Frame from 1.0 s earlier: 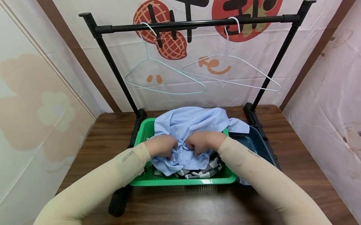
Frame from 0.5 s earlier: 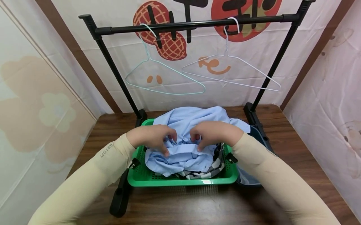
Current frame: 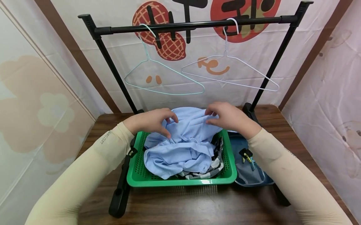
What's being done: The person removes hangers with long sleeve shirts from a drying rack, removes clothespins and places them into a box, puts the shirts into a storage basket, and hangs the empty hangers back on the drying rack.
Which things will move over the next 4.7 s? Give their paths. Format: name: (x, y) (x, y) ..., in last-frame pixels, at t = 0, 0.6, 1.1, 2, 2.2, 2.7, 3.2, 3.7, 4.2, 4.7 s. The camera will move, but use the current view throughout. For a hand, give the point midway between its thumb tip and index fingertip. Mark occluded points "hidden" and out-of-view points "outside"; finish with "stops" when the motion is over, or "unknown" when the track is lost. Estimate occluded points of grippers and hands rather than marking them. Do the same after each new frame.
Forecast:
left hand: (167, 129) (162, 111) (164, 117) (159, 110) (157, 108) (153, 106) (142, 114) (159, 143) (166, 173) (165, 163)
right hand: (199, 119) (210, 111) (207, 116) (210, 109) (211, 106) (213, 98) (211, 106) (198, 143) (197, 164) (196, 169)

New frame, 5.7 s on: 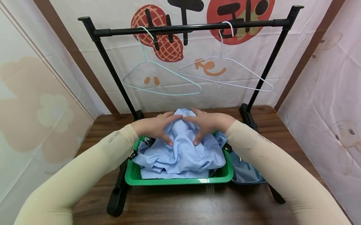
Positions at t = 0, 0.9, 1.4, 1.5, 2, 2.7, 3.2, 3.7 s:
left hand: (171, 130) (158, 160) (159, 158) (160, 157) (162, 157) (163, 157) (162, 157) (162, 151)
right hand: (180, 131) (190, 162) (189, 163) (189, 162) (189, 162) (190, 162) (190, 161) (193, 158)

